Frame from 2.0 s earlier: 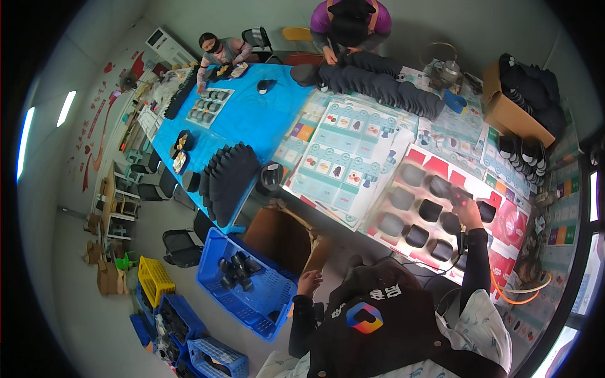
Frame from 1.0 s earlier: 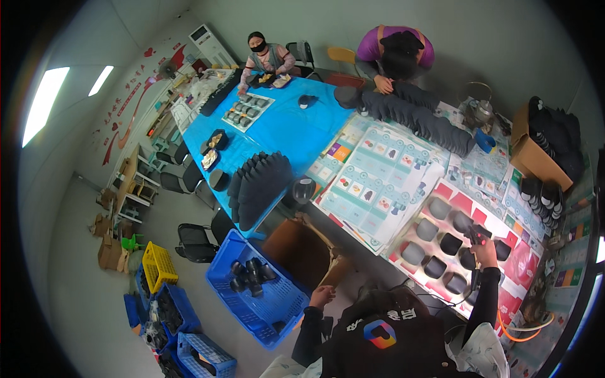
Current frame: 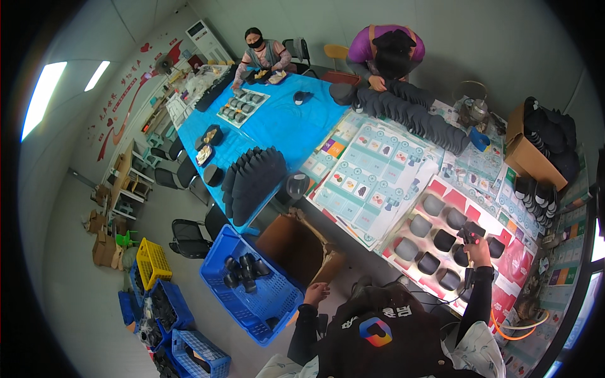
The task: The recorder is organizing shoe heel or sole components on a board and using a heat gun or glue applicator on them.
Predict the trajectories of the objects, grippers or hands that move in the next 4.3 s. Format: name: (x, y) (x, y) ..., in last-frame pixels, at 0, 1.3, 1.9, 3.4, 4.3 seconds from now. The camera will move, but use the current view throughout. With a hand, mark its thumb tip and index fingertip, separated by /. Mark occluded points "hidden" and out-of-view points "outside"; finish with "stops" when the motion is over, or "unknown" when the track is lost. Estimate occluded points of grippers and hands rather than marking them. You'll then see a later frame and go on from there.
left hand: (324, 284)/(327, 284) (272, 258)/(288, 252) (278, 258)/(291, 252) (286, 261)/(298, 256) (288, 262)/(299, 257)

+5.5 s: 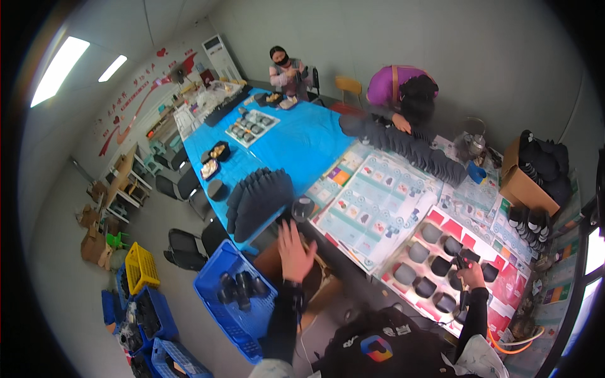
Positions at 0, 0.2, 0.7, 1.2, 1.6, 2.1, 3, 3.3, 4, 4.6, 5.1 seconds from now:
black spray gun with orange hose: (465, 258) (466, 258) (463, 261) (459, 269) (464, 264) (467, 252) (462, 252) (459, 252) (467, 254) (471, 229) (472, 227)
left hand: (313, 241)/(298, 226) (318, 187)/(312, 165) (320, 179)/(313, 164) (342, 293)/(338, 292) (322, 322)/(323, 325) (328, 321)/(329, 322) (329, 321)/(329, 323) (327, 323)/(328, 325) (329, 322)/(330, 323) (325, 327)/(324, 329) (331, 325)/(330, 327)
right hand: (460, 275)/(463, 268) (461, 273)/(462, 267) (461, 276)/(463, 271) (458, 277)/(460, 273) (463, 270)/(464, 266) (467, 256)/(464, 251) (465, 256)/(462, 252) (462, 258)/(460, 255) (470, 261)/(467, 254) (475, 237)/(475, 238) (476, 237)/(475, 240)

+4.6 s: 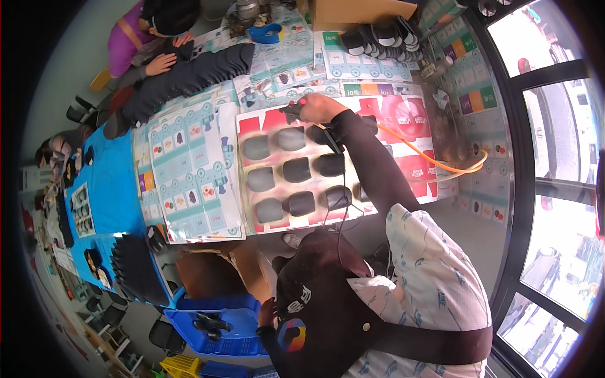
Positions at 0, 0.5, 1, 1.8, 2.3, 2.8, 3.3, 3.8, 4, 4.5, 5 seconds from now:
black spray gun with orange hose: (293, 111) (293, 108) (303, 108) (289, 118) (305, 111) (345, 149) (397, 196) (361, 144) (340, 133) (343, 122) (339, 129)
left hand: (271, 299)/(275, 297) (272, 296)/(274, 294) (274, 297)/(279, 296) (278, 296)/(280, 294) (273, 295)/(275, 292) (190, 307)/(180, 300) (190, 293)/(191, 286) (279, 295)/(281, 292) (282, 294)/(285, 290) (288, 290)/(290, 286) (283, 284)/(285, 280)
right hand: (305, 115)/(309, 114) (308, 114)/(311, 117) (316, 112)/(319, 116) (305, 123)/(308, 125) (311, 115)/(314, 115) (354, 162)/(348, 158) (401, 208)/(394, 196) (365, 152)/(357, 144) (347, 136)/(344, 135) (350, 125)/(348, 125) (349, 132)/(344, 128)

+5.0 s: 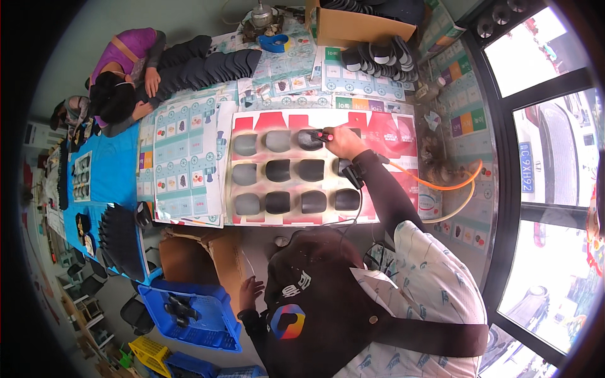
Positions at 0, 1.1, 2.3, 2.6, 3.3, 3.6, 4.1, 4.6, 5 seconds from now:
black spray gun with orange hose: (321, 136) (327, 137) (335, 115) (332, 115) (336, 135) (333, 139) (337, 141) (335, 144) (339, 148)
left hand: (252, 279)/(256, 276) (253, 282)/(257, 280) (203, 265)/(198, 260) (76, 217)/(57, 202) (154, 269)/(153, 260) (205, 276)/(207, 272) (153, 282)/(148, 270) (157, 234)/(154, 232) (252, 269)/(249, 270)
right hand: (330, 139)/(327, 136) (336, 142)/(332, 138) (340, 121)/(343, 125) (344, 127)/(339, 122) (346, 148)/(337, 141) (344, 150)/(334, 144) (345, 153)/(339, 147) (345, 151)/(343, 153) (345, 160)/(336, 153)

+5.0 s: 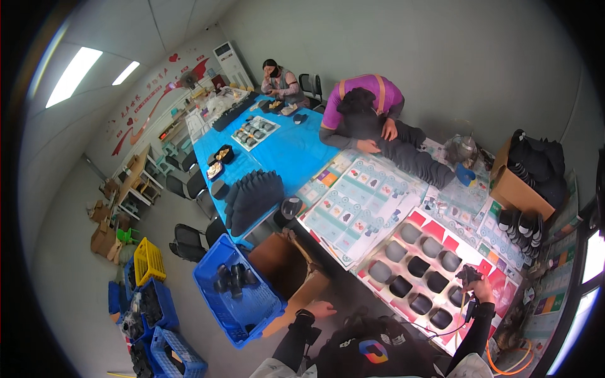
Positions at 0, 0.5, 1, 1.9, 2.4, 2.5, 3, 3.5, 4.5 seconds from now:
black spray gun with orange hose: (469, 276) (465, 273) (467, 276) (470, 244) (470, 246) (473, 245) (474, 251) (460, 261) (431, 283)
left hand: (336, 312)/(330, 312) (337, 303)/(335, 302) (306, 263)/(304, 280) (302, 350)/(304, 355) (310, 342)/(311, 346) (312, 342)/(313, 347) (317, 342)/(318, 346) (315, 344)/(317, 349) (305, 330)/(306, 333)
right hand: (467, 286)/(465, 278) (464, 285)/(463, 277) (465, 289)/(463, 277) (474, 256)/(473, 258) (475, 257)/(474, 258) (476, 256)/(476, 258) (475, 259)/(476, 264) (463, 267)/(461, 263) (432, 294)/(433, 286)

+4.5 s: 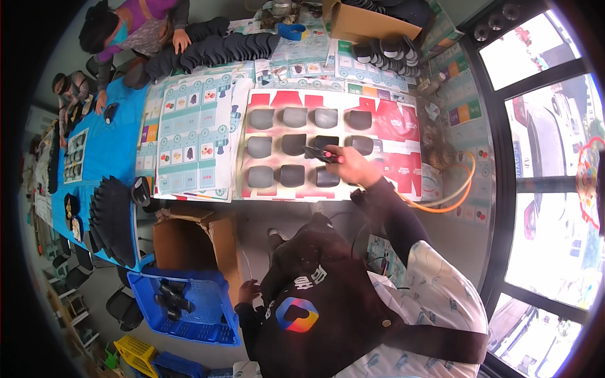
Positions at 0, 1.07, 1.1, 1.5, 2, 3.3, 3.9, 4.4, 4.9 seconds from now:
black spray gun with orange hose: (321, 154) (309, 146) (309, 148) (309, 149) (309, 155) (304, 124) (297, 119) (311, 118) (316, 123)
left hand: (255, 281)/(258, 281) (261, 289)/(266, 290) (261, 289)/(266, 290) (262, 288)/(267, 289) (264, 291)/(268, 293) (255, 280)/(258, 280) (250, 277)/(253, 279) (248, 274)/(253, 277) (253, 273)/(256, 274)
right hand: (331, 165)/(326, 156) (313, 150)/(311, 148) (313, 150)/(311, 150) (316, 154)/(312, 148) (317, 159)/(311, 154) (312, 129)/(306, 123) (307, 125)/(305, 125) (320, 122)/(318, 121) (324, 130)/(326, 130)

